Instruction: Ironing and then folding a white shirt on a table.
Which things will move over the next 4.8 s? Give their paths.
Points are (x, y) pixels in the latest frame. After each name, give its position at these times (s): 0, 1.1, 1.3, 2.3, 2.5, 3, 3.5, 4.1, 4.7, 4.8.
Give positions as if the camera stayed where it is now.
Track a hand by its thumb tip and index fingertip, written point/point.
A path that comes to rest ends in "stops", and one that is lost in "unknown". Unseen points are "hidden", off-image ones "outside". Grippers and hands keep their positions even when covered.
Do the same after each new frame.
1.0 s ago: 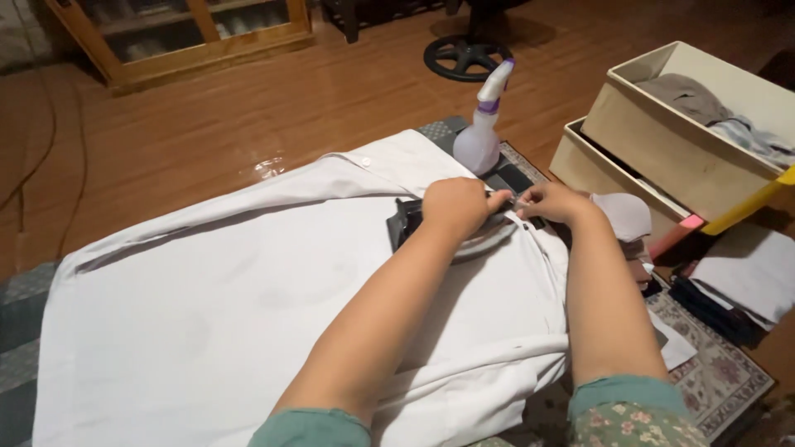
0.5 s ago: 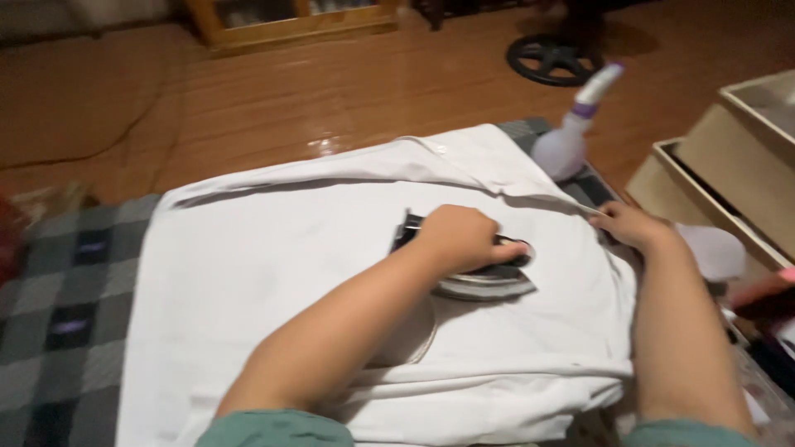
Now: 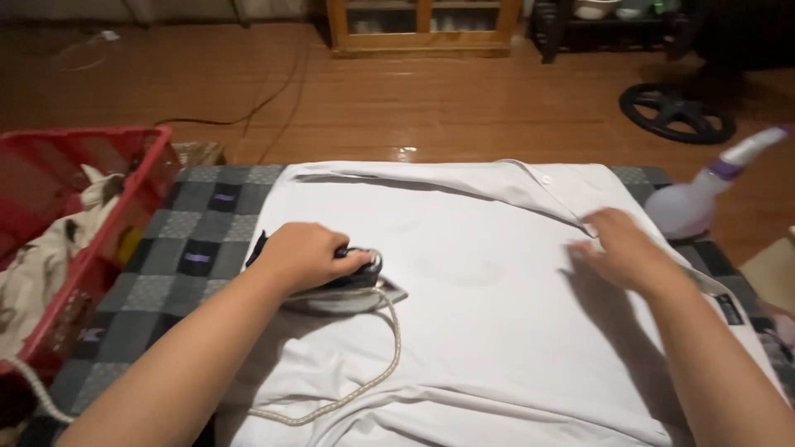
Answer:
black clothes iron: (325, 281) (240, 215) (238, 208) (166, 158) stops
white button-up shirt: (472, 298) (472, 298) (472, 298) (472, 298) (472, 298) (468, 295) (469, 290) (463, 274) (482, 289) (481, 292)
braided iron cord: (379, 376) (379, 376) (379, 376) (379, 376) (284, 296) (194, 263) (236, 230) stops
left hand: (368, 260)/(335, 261) (254, 157)/(234, 184) (255, 157)/(230, 180) (227, 216)/(211, 215) (338, 299)/(337, 276) (187, 299)/(187, 298) (390, 303)/(385, 295) (578, 224)/(609, 198) (333, 190)/(321, 178) (298, 186)/(296, 188)
right hand: (579, 245)/(586, 220) (474, 267)/(465, 234) (474, 265)/(465, 232) (478, 267)/(470, 233) (476, 267)/(469, 232) (562, 226)/(558, 203) (610, 217)/(604, 209) (612, 242)/(606, 235) (615, 253)/(626, 244) (627, 259)/(635, 250)

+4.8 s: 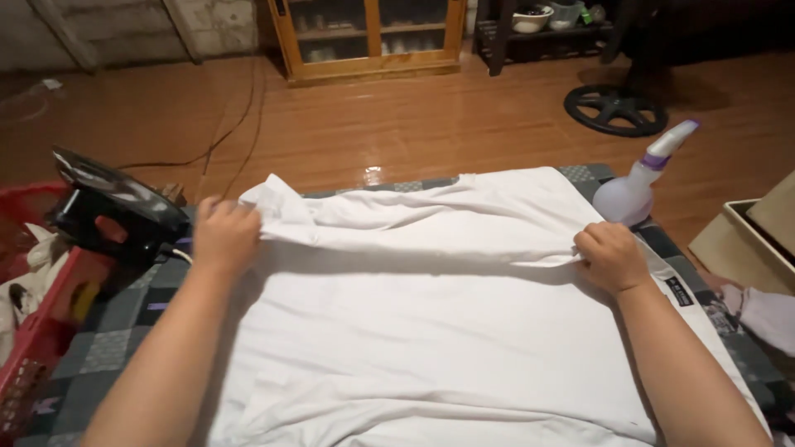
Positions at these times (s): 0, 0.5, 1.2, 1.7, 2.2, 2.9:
white button-up shirt: (447, 308) (430, 307) (439, 312) (440, 319) (448, 318) (439, 316)
left hand: (254, 225)/(252, 228) (228, 342)/(239, 329) (203, 354)/(216, 333) (215, 350)/(221, 345) (207, 369)/(216, 356) (238, 242)/(231, 228)
right hand: (579, 259)/(583, 250) (642, 266)/(633, 252) (664, 253)/(685, 247) (602, 272)/(605, 258) (615, 296)/(618, 281) (489, 205)/(480, 201)

